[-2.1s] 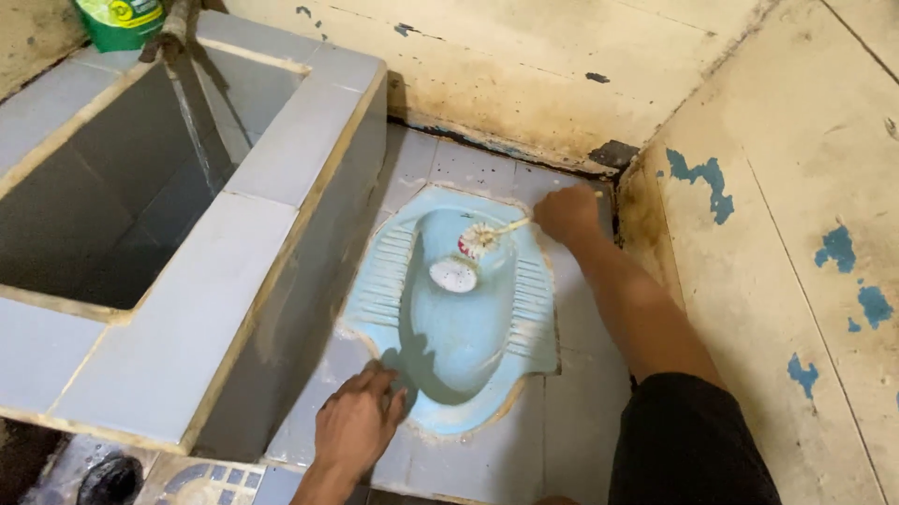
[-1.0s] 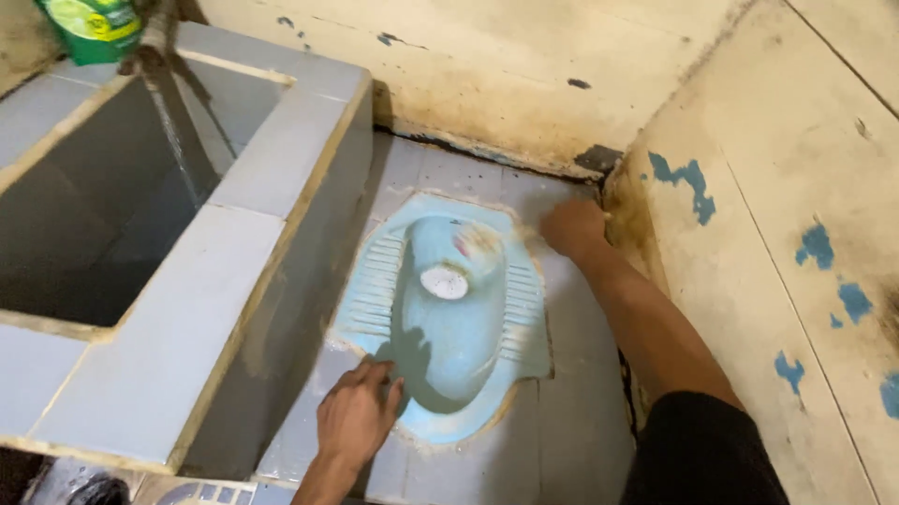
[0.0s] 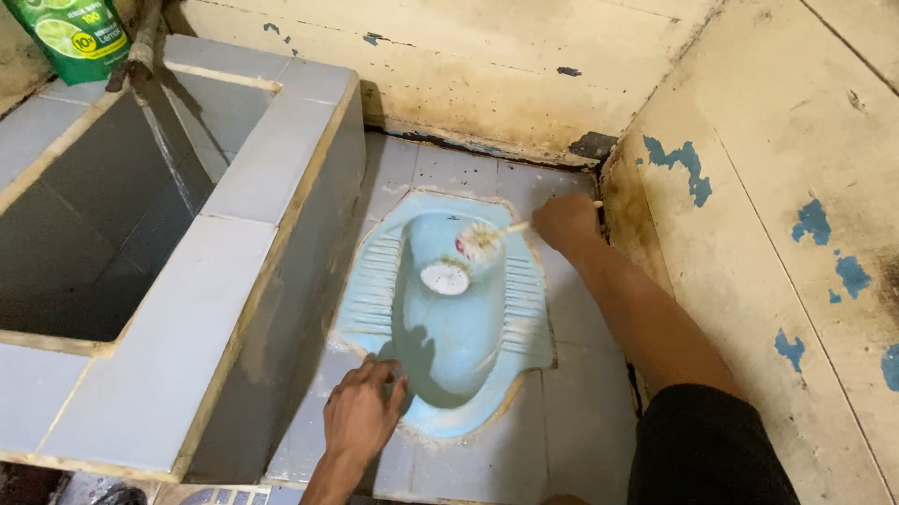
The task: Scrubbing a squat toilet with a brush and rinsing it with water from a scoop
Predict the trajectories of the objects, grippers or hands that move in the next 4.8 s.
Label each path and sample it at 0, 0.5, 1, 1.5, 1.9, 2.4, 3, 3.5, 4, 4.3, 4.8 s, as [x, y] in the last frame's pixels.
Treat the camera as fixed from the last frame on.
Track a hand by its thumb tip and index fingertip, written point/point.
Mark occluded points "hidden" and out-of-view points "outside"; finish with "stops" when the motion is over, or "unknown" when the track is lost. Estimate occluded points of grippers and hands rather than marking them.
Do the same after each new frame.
toilet brush with cream handle: [514, 229] [517, 223] [531, 244] [516, 270] [513, 242] [497, 247] [511, 235] [487, 257] [487, 251] [482, 265] [484, 244]
left hand: [402, 379]/[396, 368] [388, 373]/[384, 362] [402, 366]/[395, 354] [411, 367]/[405, 356] [410, 367]/[404, 355] [420, 368]/[414, 356] [418, 365]/[413, 354] [410, 366]/[406, 355] [402, 368]/[396, 358] stops
right hand: [565, 231]/[564, 244] [559, 219]/[554, 235] [569, 232]/[560, 239] [552, 244]/[552, 239] [545, 254]/[546, 256] [529, 251]/[531, 260] [544, 235]/[545, 248] [523, 257]/[524, 267] [518, 248]/[522, 256] [511, 256]/[515, 264] [515, 243]/[517, 253]

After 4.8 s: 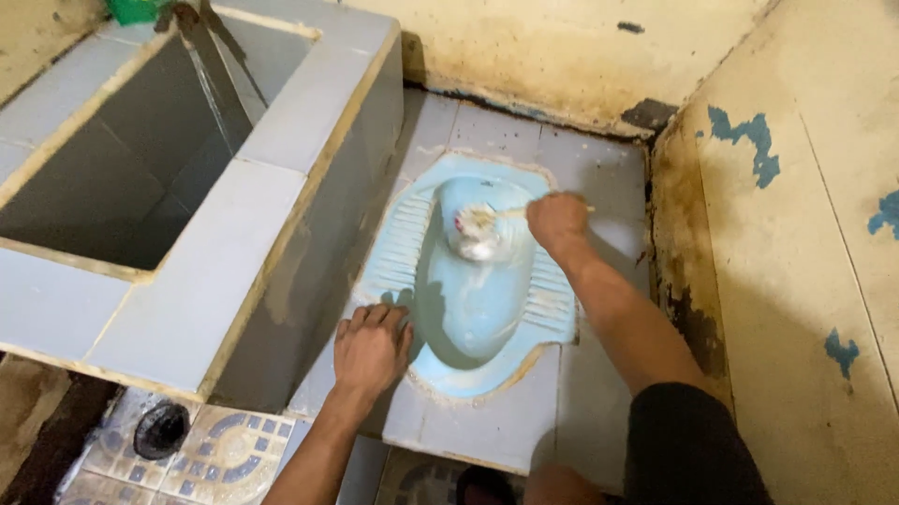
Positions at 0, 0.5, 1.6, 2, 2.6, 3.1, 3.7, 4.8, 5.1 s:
toilet brush with cream handle: [511, 213] [496, 224] [505, 227] [503, 232] [500, 228] [517, 223] [534, 233] [488, 233] [514, 242]
right hand: [544, 215]/[545, 226] [521, 223]/[523, 233] [539, 222]/[539, 229] [536, 220]/[537, 226] [539, 225]/[541, 232] [555, 223]/[554, 231] [591, 222]/[598, 239] [486, 199]/[488, 218] [547, 209]/[545, 234]

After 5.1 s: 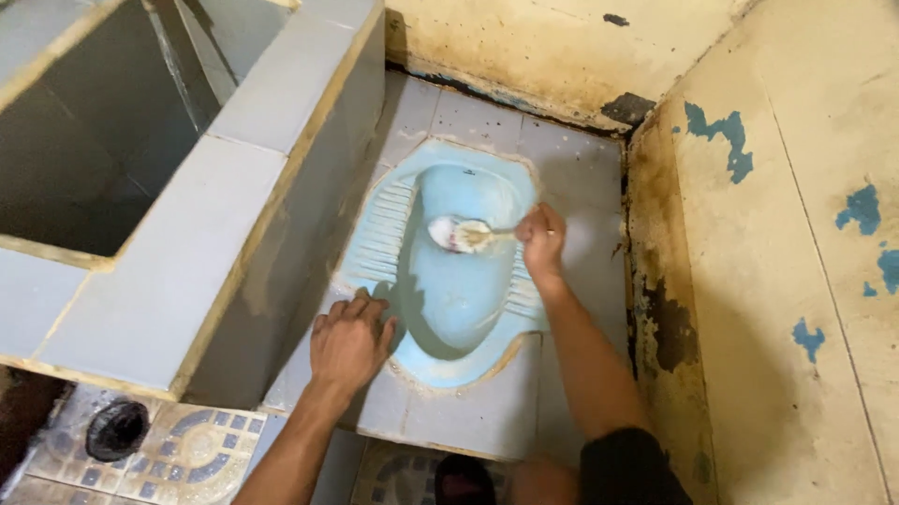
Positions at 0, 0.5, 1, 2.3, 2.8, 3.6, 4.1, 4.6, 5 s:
toilet brush with cream handle: [501, 234] [512, 238] [508, 218] [509, 237] [513, 230] [508, 227] [509, 214] [504, 220] [494, 224]
right hand: [535, 203]/[533, 228] [535, 220]/[529, 246] [535, 207]/[528, 230] [533, 219]/[530, 245] [513, 207]/[513, 221] [514, 200]/[511, 211] [520, 202]/[519, 219] [521, 199]/[520, 214] [502, 206]/[507, 223]

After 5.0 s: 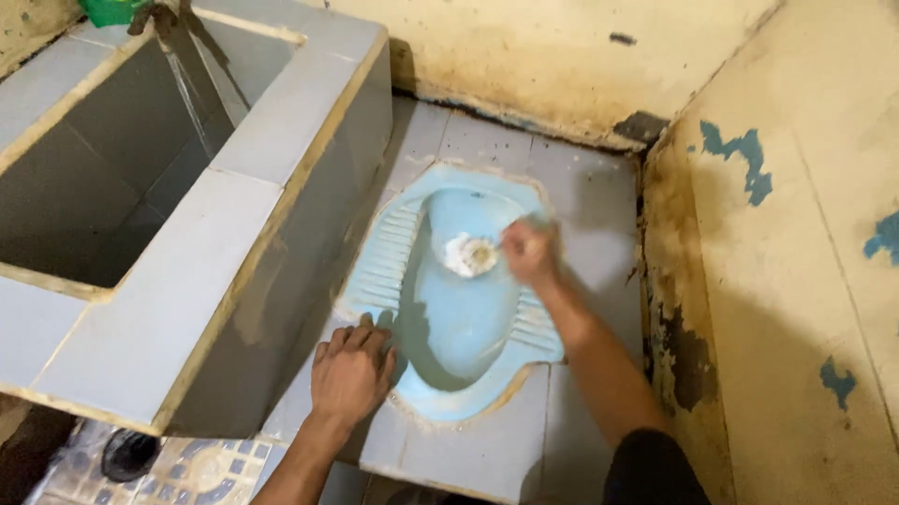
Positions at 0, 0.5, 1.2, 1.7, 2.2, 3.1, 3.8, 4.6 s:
toilet brush with cream handle: [499, 250] [507, 249] [494, 270] [516, 234] [507, 234] [507, 264] [486, 276] [497, 279]
right hand: [506, 232]/[513, 249] [502, 239]/[504, 241] [496, 270]/[502, 280] [530, 230]/[522, 240] [517, 219]/[525, 228] [530, 271]/[533, 272] [512, 284]/[517, 300] [510, 288]/[521, 305]

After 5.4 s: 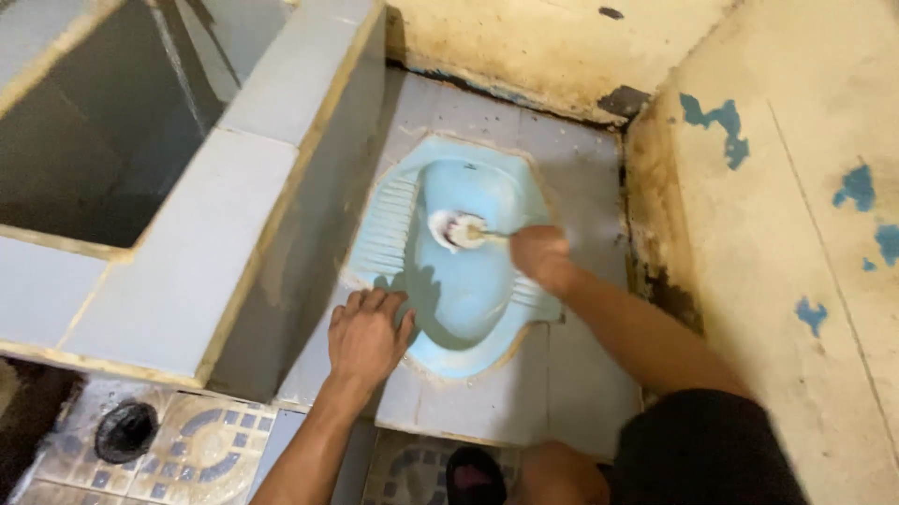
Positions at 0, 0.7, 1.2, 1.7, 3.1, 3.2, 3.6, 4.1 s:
toilet brush with cream handle: [496, 237] [488, 228] [504, 205] [498, 213] [462, 208] [461, 219] [468, 242] [474, 250]
left hand: [412, 313]/[405, 299] [400, 314]/[392, 302] [400, 312]/[392, 300] [394, 309]/[387, 298] [393, 304]/[386, 295] stops
right hand: [525, 235]/[532, 247] [522, 222]/[525, 237] [530, 207]/[534, 223] [533, 213]/[537, 228] [496, 220]/[494, 230] [490, 220]/[488, 230] [498, 241]/[494, 247] [499, 265]/[496, 265]

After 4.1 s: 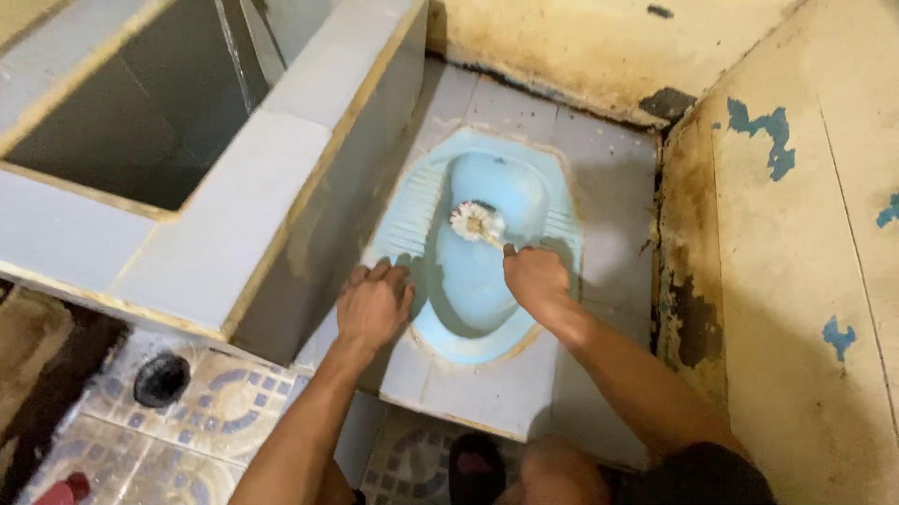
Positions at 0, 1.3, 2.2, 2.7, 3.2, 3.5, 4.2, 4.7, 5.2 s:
toilet brush with cream handle: [497, 243] [535, 208] [544, 245] [540, 250] [480, 239] [489, 301] [445, 299] hidden hidden
left hand: [411, 285]/[407, 275] [417, 284]/[413, 275] [419, 286]/[415, 275] [416, 288]/[413, 278] [380, 314]/[382, 297] [372, 341]/[370, 324] [122, 440]/[138, 426] outside outside
right hand: [521, 259]/[518, 260] [564, 216]/[566, 235] [575, 253]/[586, 262] [562, 278]/[573, 285] [490, 275]/[497, 272] [506, 332]/[503, 304] [413, 275]/[416, 239] [12, 427]/[2, 406] outside

